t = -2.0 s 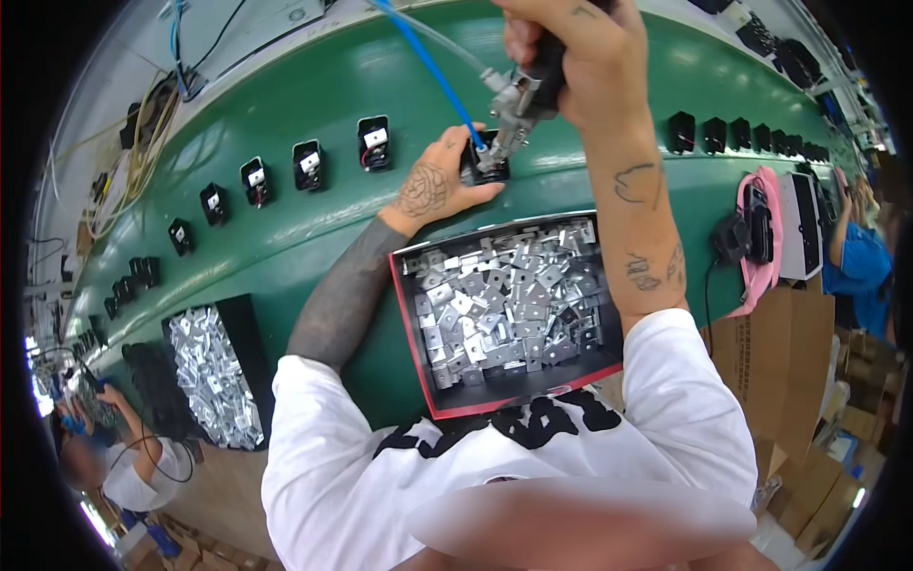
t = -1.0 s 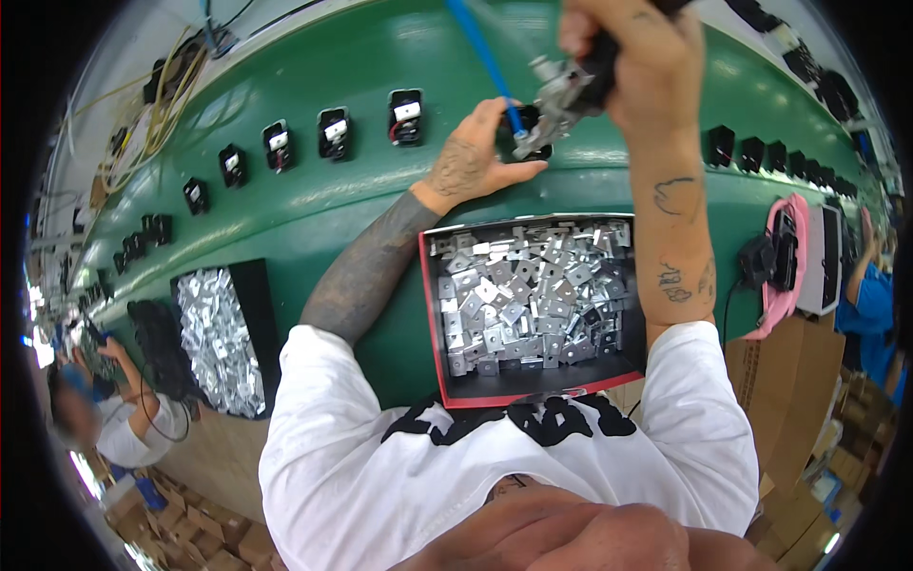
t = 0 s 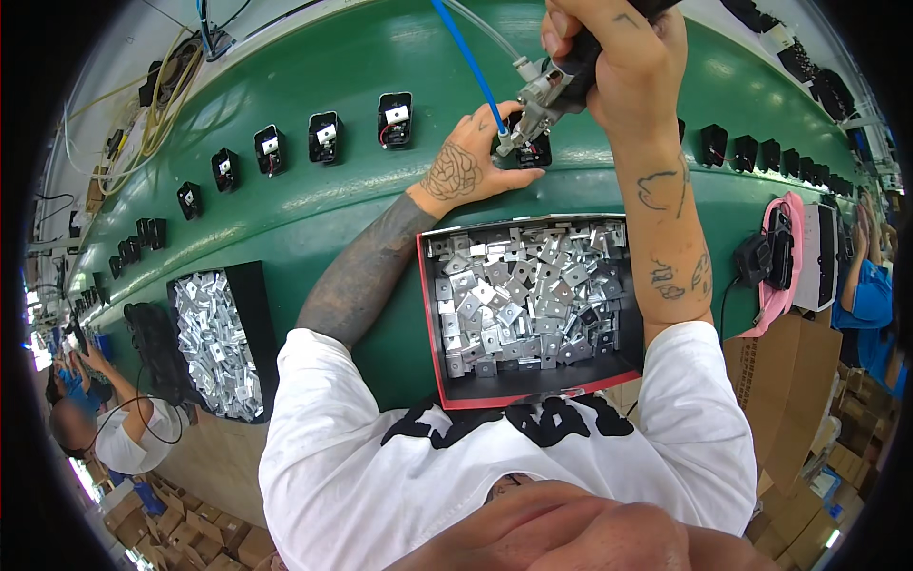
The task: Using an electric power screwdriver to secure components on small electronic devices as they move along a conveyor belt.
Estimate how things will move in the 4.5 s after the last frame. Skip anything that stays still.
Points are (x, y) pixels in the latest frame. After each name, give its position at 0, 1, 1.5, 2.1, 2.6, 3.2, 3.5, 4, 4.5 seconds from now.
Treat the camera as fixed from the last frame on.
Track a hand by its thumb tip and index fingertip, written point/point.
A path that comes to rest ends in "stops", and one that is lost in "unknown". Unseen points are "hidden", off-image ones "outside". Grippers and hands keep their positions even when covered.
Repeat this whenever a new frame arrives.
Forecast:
electric screwdriver with blue hose: (573, 71) (656, 31) (650, 19) (645, 25) (647, 26) (643, 33) (641, 34) (623, 62) (625, 55)
black device housing: (525, 144) (524, 135) (494, 141) stops
small metal bracket: hidden hidden hidden hidden hidden (419, 237) (446, 83) (489, 119) (496, 126)
left hand: (534, 173)/(524, 108) (537, 157)/(519, 110) (555, 285)/(552, 273) (542, 274)/(540, 267) (571, 260)/(564, 249) (538, 187)/(510, 156) (478, 91)/(487, 89) (485, 115)/(479, 112) (487, 128)/(481, 123)
right hand: outside/(543, 3) outside outside outside outside outside outside outside/(608, 4) outside

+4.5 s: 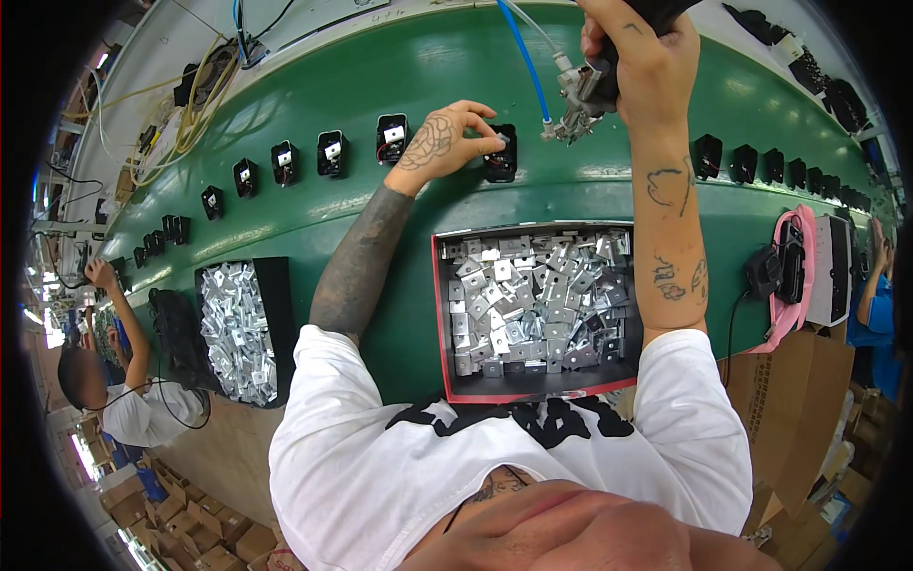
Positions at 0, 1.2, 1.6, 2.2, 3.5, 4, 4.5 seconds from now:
electric screwdriver with blue hose: (611, 69) outside outside outside (609, 74) (594, 75) (587, 82)
black device housing: (499, 153) (485, 134) (492, 137) (503, 107) (446, 132) stops
black device housing: hidden (693, 161) (693, 161) (693, 161) (533, 148) stops
small metal bracket: (501, 140) (476, 129) (479, 130) (480, 101) (447, 123) stops
left hand: (498, 144)/(493, 139) (467, 119)/(466, 100) (489, 143)/(484, 108) (503, 153)/(514, 138) (555, 179)/(541, 125) (556, 172)/(536, 115) (553, 172)/(531, 119)
right hand: outside/(583, 10) outside (533, 6)/outside outside (573, 51)/(562, 5) (557, 69)/(550, 6) (558, 64)/(559, 10)

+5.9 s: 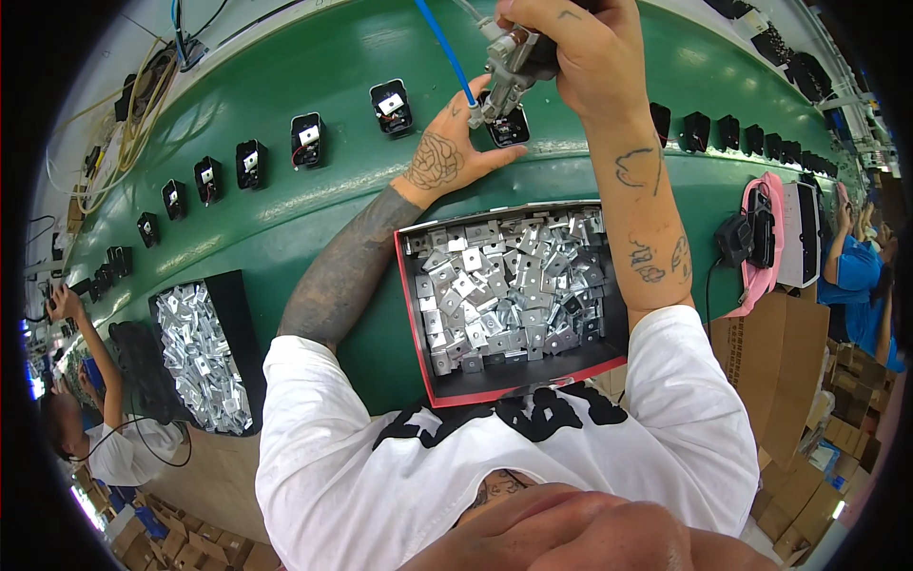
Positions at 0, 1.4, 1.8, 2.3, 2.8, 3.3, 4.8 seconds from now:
electric screwdriver with blue hose: (535, 50) (558, 52) (562, 46) (472, 39) (649, 64) outside (595, 53)
black device housing: (504, 123) (432, 100) stops
black device housing: (659, 124) (659, 124) (659, 124) (659, 124) (659, 124) (659, 124) (508, 129)
small metal bracket: hidden hidden hidden (442, 128) (429, 98) stops
left hand: (520, 153)/(496, 85) (482, 260)/(478, 251) (516, 235)/(522, 226) (438, 129)/(428, 119) (458, 76)/(456, 56) (626, 143)/(631, 90) (523, 165)/(501, 100)
right hand: (501, 18)/outside outside outside outside outside (638, 12)/outside outside

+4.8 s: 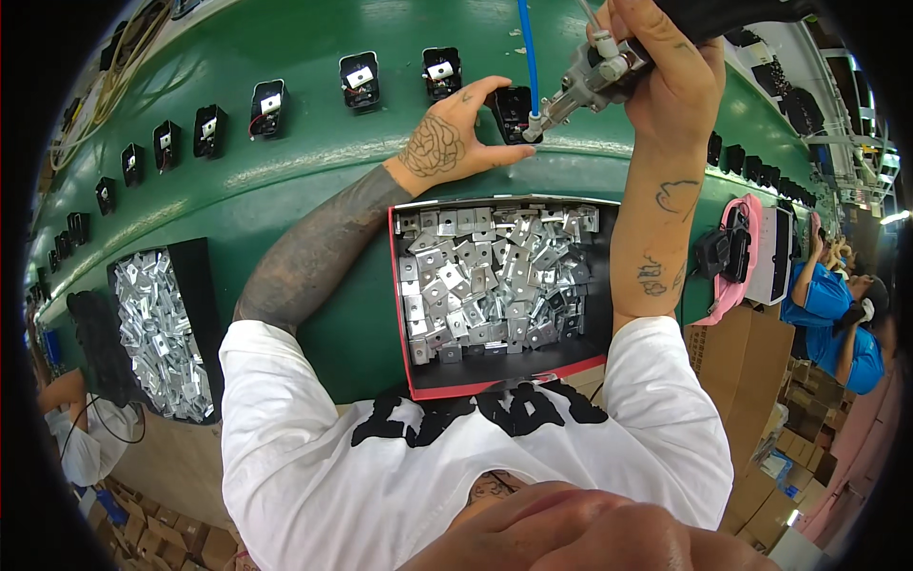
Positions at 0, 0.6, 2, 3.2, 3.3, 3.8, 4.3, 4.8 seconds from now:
electric screwdriver with blue hose: (635, 57) (622, 49) (569, 53) (613, 69) (614, 64) (616, 50) (620, 53) (623, 53)
black device housing: (514, 114) (512, 123) (509, 120) (500, 119) (500, 119) (500, 119) (500, 119) (496, 107)
left hand: (522, 153)/(509, 84) (517, 159)/(512, 89) (510, 151)/(500, 84) (462, 245)/(466, 233) (474, 255)/(481, 240) (474, 109)/(474, 102) stops

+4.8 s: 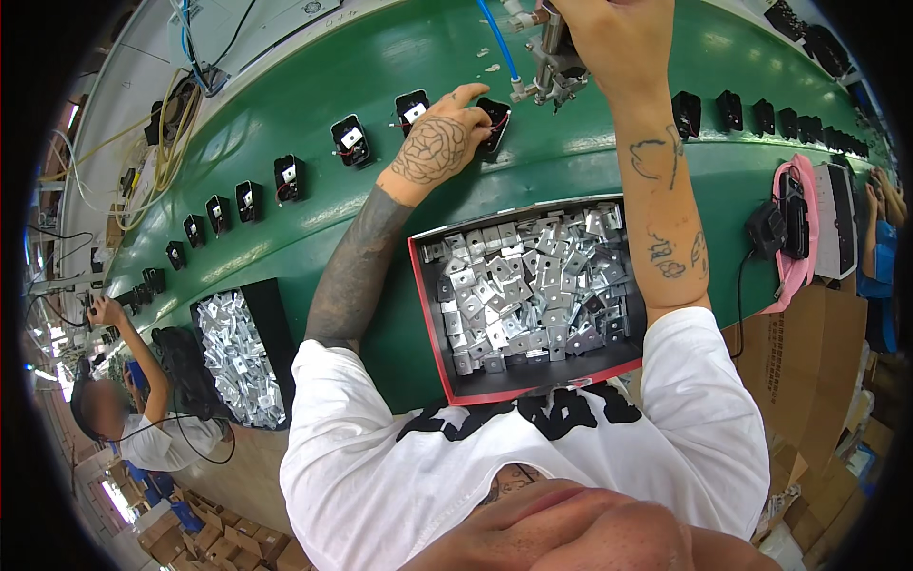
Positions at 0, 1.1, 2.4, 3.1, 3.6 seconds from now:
electric screwdriver with blue hose: (564, 43) (567, 34) (587, 1) outside outside
black device housing: (491, 128) (481, 138) (470, 97) (516, 98) (516, 98)
small metal bracket: (488, 124) (480, 130) hidden hidden (506, 98)
left hand: (485, 127)/(486, 128) (481, 134)/(480, 127) (477, 123)/(480, 71) (513, 171)/(512, 168) (502, 164)/(491, 165)

